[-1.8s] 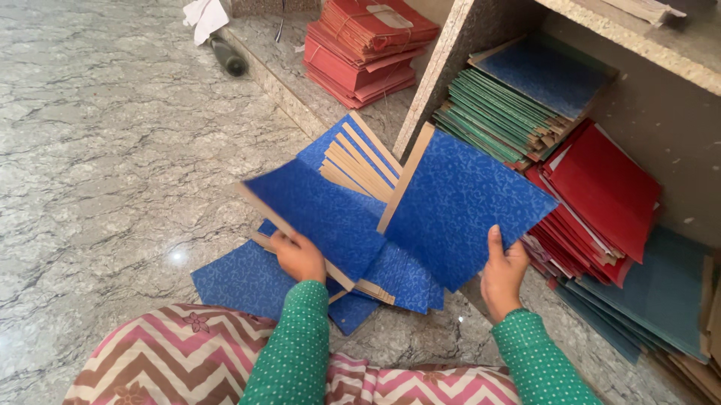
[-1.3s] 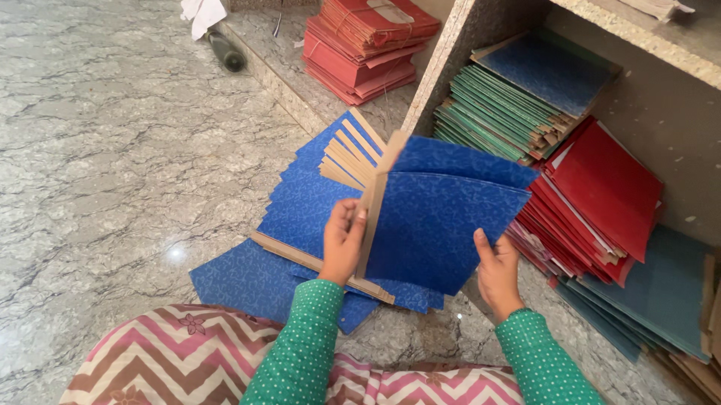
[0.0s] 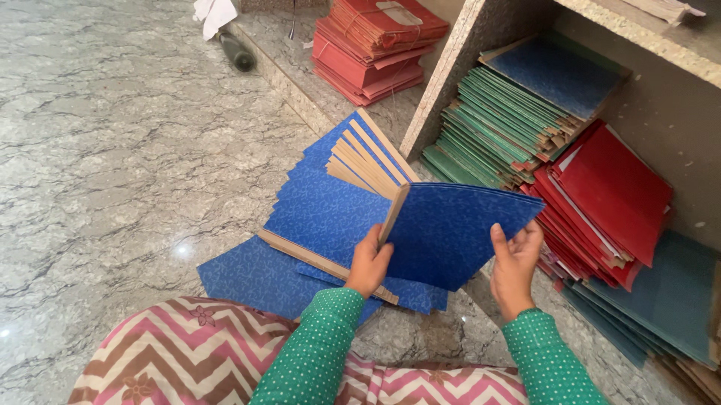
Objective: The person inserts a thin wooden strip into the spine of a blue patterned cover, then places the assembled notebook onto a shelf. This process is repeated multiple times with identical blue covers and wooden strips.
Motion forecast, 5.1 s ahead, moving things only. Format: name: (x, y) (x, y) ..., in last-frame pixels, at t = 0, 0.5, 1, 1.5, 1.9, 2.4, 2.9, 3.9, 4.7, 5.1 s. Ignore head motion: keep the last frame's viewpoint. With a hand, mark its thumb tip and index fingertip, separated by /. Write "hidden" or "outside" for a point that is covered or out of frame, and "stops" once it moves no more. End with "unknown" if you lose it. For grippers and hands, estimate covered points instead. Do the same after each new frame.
stack of blue patterned covers: (456, 233) (455, 233) (455, 227) (455, 227) (455, 228) (459, 233) (462, 232) (462, 234) (472, 226) (457, 226)
blue cover with tan spine: (338, 223) (338, 223) (339, 231) (338, 229) (338, 226) (403, 168) (466, 182) (469, 185) hidden hidden
left hand: (387, 244)/(389, 228) (369, 242)/(359, 216) (334, 246)/(305, 243) (323, 245)/(296, 245) (315, 250)/(305, 252) (353, 208)/(350, 204) (385, 228)/(390, 220) (396, 240)/(396, 231) (404, 237)/(405, 226) (386, 236)/(394, 224)
right hand: (495, 229)/(509, 217) (498, 231)/(500, 222) (492, 232)/(494, 223) (493, 231)/(495, 225) (497, 231)/(496, 223) (512, 229)/(504, 221) (511, 232)/(503, 222) (511, 233)/(500, 228) (513, 230)/(508, 218) (492, 231)/(489, 220)

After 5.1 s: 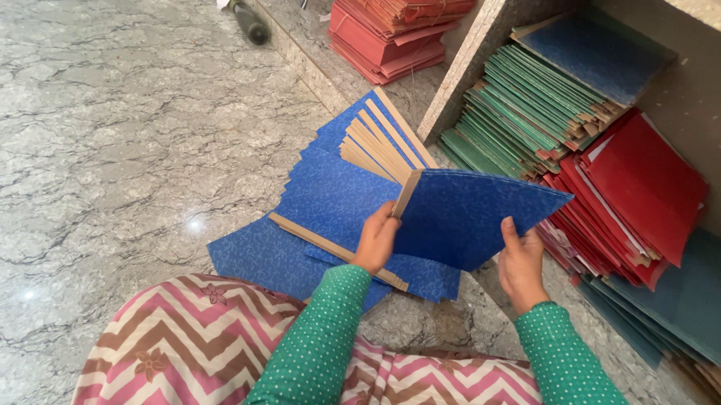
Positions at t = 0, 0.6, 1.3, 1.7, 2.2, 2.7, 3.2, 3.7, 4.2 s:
blue cover with tan spine: (341, 208) (349, 211) (346, 208) (361, 171) (488, 155) (499, 161) hidden hidden hidden
left hand: (396, 221)/(405, 209) (287, 219)/(272, 210) (273, 209)/(257, 211) (307, 170)/(315, 177) (393, 180)/(405, 181) (419, 197)/(414, 192) (424, 204)/(416, 209) (436, 218)/(432, 210) (432, 219)/(425, 217)
right hand: (507, 221)/(504, 209) (505, 222)/(502, 211) (510, 221)/(507, 213) (528, 222)/(525, 208) (499, 223)/(493, 215) (500, 222)/(490, 217) (506, 219)/(507, 206) (527, 219)/(514, 216) (510, 218)/(501, 208)

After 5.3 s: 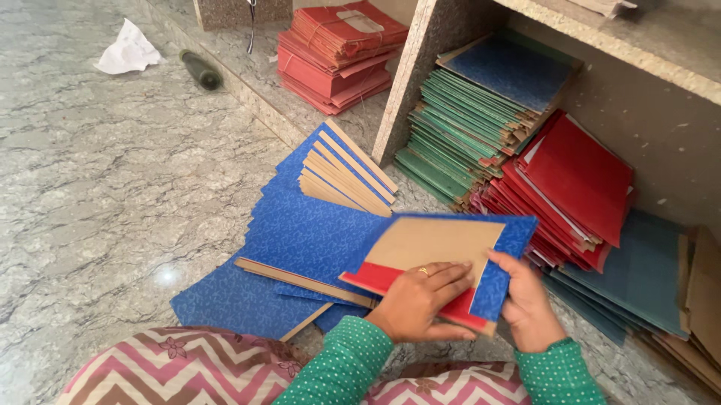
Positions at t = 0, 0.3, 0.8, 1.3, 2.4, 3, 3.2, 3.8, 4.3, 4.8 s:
stack of blue patterned covers: (442, 262) (440, 216) (453, 227) (519, 222) outside outside outside hidden hidden hidden
left hand: (457, 328)/(465, 281) (336, 200)/(298, 183) (347, 221)/(353, 224) (394, 226)/(376, 188) (494, 242)/(489, 172) (478, 244)/(470, 179) (457, 245)/(447, 186) (333, 222)/(308, 205) (271, 257)/(241, 247) (283, 262)/(270, 254)
right hand: (490, 248)/(481, 240) (513, 250)/(505, 229) (522, 264)/(520, 241) (614, 287)/(618, 266) outside outside outside (472, 205)/(476, 197) (386, 285)/(393, 272) (385, 290)/(395, 276)

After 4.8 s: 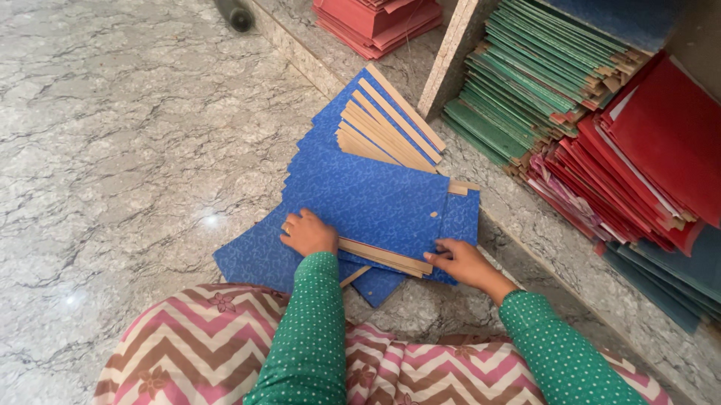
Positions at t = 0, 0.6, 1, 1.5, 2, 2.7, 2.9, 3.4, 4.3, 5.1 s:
bunch of blue covers with a tan dot: (366, 210) (383, 215) (458, 185) (512, 184) (517, 180) (511, 188) (511, 187) (507, 189) (468, 209) (469, 205)
blue cover with tan spine: hidden hidden (363, 223) (363, 223) (362, 215) (366, 211) (368, 211) (379, 206) (435, 133) hidden
left hand: (318, 224)/(304, 215) (331, 217)/(312, 219) (397, 196)/(399, 185) (325, 161)/(325, 159) (291, 228)/(274, 228) (303, 227)/(295, 228) (310, 226)/(292, 220) (332, 230)/(313, 231) (370, 173)/(375, 171) (388, 176)/(393, 165)
right hand: (427, 258)/(436, 243) (443, 247)/(455, 244) (481, 207)/(549, 164) (545, 190)/(554, 183) (544, 191)/(552, 184) (536, 194)/(544, 185) (537, 193)/(543, 186) (534, 192)/(539, 188) (506, 203)/(505, 192) (494, 199)/(492, 199)

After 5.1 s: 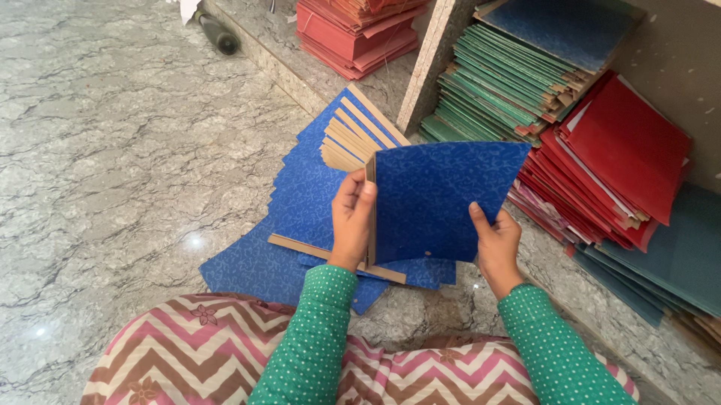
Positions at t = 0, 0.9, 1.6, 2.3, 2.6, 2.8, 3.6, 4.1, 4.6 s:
bunch of blue covers with a tan dot: (437, 202) (457, 204) (452, 200) (451, 201) (450, 200) (450, 200) (461, 193) (440, 211) (439, 211)
blue cover with tan spine: (315, 214) (315, 214) (315, 214) (339, 221) (336, 222) (335, 223) (326, 180) (437, 151) (443, 153)
left hand: (371, 185)/(376, 175) (397, 202)/(400, 197) (285, 242)/(263, 256) (288, 243)/(278, 245) (291, 240)/(282, 246) (289, 237)/(281, 240) (302, 194)/(299, 191) (369, 189)/(371, 181) (387, 197)/(381, 189)
right hand: (474, 206)/(472, 206) (478, 205)/(476, 196) (489, 203)/(490, 194) (486, 205)/(484, 200) (486, 206)/(486, 199) (485, 206)/(484, 200) (495, 202)/(498, 188) (478, 207)/(473, 202) (476, 208)/(469, 205)

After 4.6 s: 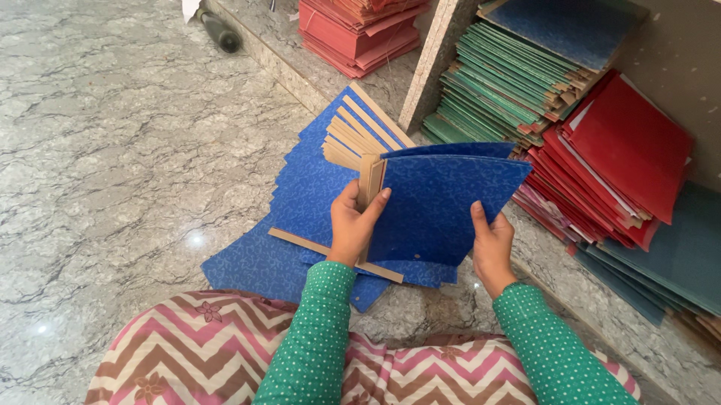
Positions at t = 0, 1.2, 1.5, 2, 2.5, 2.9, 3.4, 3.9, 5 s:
bunch of blue covers with a tan dot: (439, 208) (449, 198) (447, 201) (468, 194) (445, 209) (443, 210) (449, 213) (461, 210) (498, 185)
blue cover with tan spine: (313, 211) (313, 211) (331, 217) (332, 168) (444, 152) (452, 156) hidden hidden hidden
blue cover with tan spine: hidden hidden hidden hidden (330, 226) (330, 226) (330, 226) (330, 226) (337, 171)
left hand: (388, 194)/(382, 186) (308, 205)/(279, 216) (307, 229)/(294, 235) (311, 188)/(309, 183) (371, 193)/(373, 186) (373, 193)/(380, 185) (394, 199)/(398, 194) (378, 199)/(396, 192) (304, 208)/(310, 217)
right hand: (476, 205)/(470, 201) (488, 199)/(486, 192) (486, 202)/(484, 195) (509, 198)/(509, 187) (483, 205)/(481, 200) (481, 206)/(477, 202) (492, 197)/(505, 186) (510, 198)/(510, 190) (556, 197)/(551, 183)

